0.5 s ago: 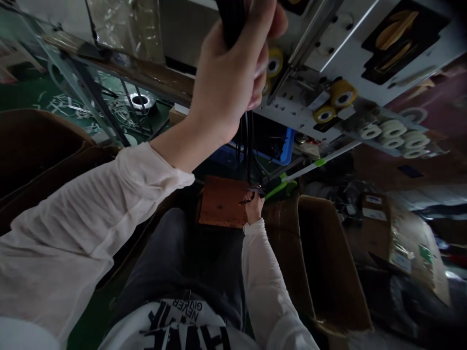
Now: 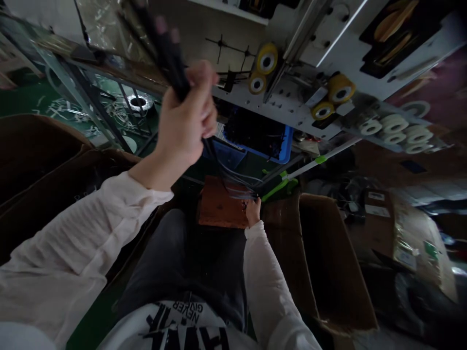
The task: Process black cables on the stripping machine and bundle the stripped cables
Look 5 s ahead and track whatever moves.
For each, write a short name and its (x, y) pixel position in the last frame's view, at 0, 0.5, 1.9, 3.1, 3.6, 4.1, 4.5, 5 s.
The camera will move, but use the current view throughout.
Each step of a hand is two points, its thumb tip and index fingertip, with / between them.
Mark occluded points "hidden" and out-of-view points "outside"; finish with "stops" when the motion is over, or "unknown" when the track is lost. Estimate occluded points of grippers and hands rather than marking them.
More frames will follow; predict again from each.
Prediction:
bundle of short black cables: (201, 126) (225, 249) (196, 247) (205, 257) (192, 249) (197, 238) (192, 240) (185, 255)
left hand: (203, 63)/(211, 79) (83, 230)/(76, 225) (209, 252)/(211, 255) (212, 266)/(211, 269) (205, 253)/(207, 260) (213, 246)/(212, 251) (214, 253)/(208, 254) (213, 265)/(201, 270)
right hand: (248, 194)/(247, 197) (231, 246)/(230, 251) (218, 226)/(221, 200) (236, 223)/(235, 222) unknown

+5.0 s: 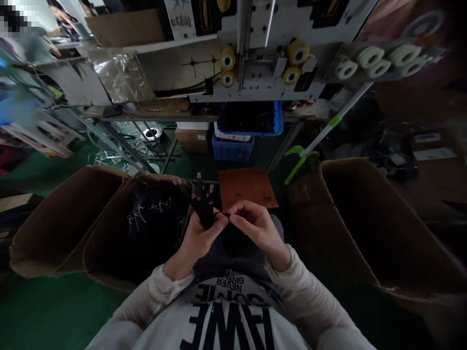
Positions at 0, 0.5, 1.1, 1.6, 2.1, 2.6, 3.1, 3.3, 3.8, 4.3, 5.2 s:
bundle of short black cables: (206, 216) (205, 217) (204, 218) (204, 218) (203, 218) (204, 215) (205, 215) (204, 217) (200, 215) (205, 217) (205, 235)
left hand: (227, 218)/(221, 226) (227, 218)/(223, 226) (225, 216)/(221, 223) (225, 218)/(220, 226) (225, 218)/(221, 225) (225, 217)/(222, 224) (225, 217)/(222, 226) (225, 219)/(223, 227) (221, 217)/(219, 226) (225, 222)/(221, 230) (220, 226)/(220, 232)
right hand: (231, 216)/(230, 215) (229, 213)/(232, 216) (242, 201)/(237, 204) (231, 216)/(227, 207) (231, 213)/(229, 212) (239, 213)/(237, 208) (235, 216)/(232, 216) (235, 215)/(235, 215) (236, 219)/(232, 213) (235, 222)/(230, 221) (241, 210)/(247, 222)

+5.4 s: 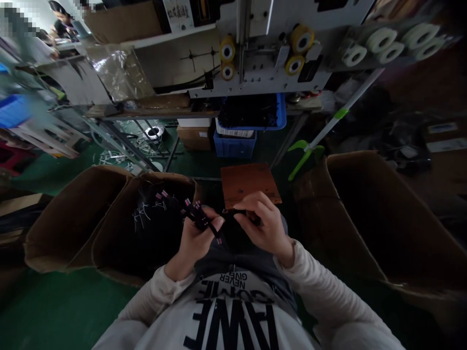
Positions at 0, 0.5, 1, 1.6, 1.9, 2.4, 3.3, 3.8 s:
bundle of short black cables: (201, 221) (203, 221) (221, 242) (207, 222) (203, 211) (217, 208) (229, 215) (262, 184)
left hand: (222, 218)/(219, 224) (225, 222)/(221, 228) (227, 231)/(228, 235) (228, 221)/(224, 227) (224, 215)/(220, 221) (229, 218)/(230, 220) (242, 222)/(242, 227) (272, 188)/(273, 197)
right hand: (239, 215)/(236, 210) (236, 218)/(230, 218) (235, 216)/(240, 222) (235, 204)/(237, 210) (233, 209)/(230, 208) (223, 196)/(224, 200) (246, 194)/(247, 178) (340, 191)/(335, 192)

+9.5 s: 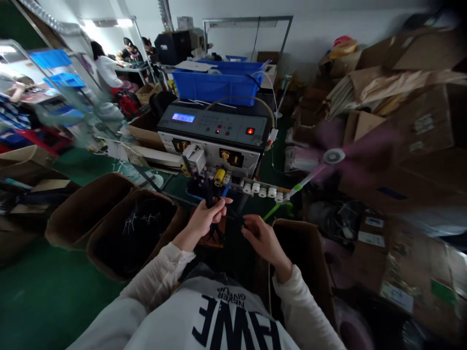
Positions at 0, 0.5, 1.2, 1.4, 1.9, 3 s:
bundle of short black cables: (211, 206) (177, 186) (173, 180) (184, 181) (208, 183) (252, 205)
long black cable: (242, 224) (213, 206) (206, 200) (217, 201) (265, 202) (313, 200)
left hand: (224, 200)/(230, 200) (189, 176)/(197, 177) (187, 169)/(190, 174) (198, 170)/(202, 176) (219, 178)/(225, 185) (260, 203)/(262, 211)
right hand: (244, 230)/(244, 220) (214, 213)/(216, 209) (213, 206)/(211, 210) (226, 207)/(222, 209) (269, 204)/(264, 204) (320, 200)/(314, 202)

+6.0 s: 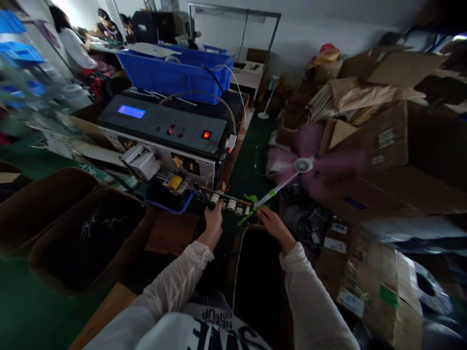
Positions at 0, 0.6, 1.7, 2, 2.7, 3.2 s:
bundle of short black cables: (209, 204) (206, 209) (192, 194) (189, 197) (181, 198) (143, 221)
long black cable: (250, 206) (248, 206) (245, 206) (244, 206) (237, 201) (210, 202)
left hand: (223, 200)/(218, 200) (222, 204)/(215, 208) (206, 195)/(199, 192) (201, 195)/(197, 196) (192, 189)/(189, 198) (153, 213)/(164, 218)
right hand: (258, 211)/(257, 219) (254, 212)/(253, 210) (259, 213)/(258, 215) (256, 214)/(256, 209) (248, 206)/(246, 204) (212, 205)/(211, 206)

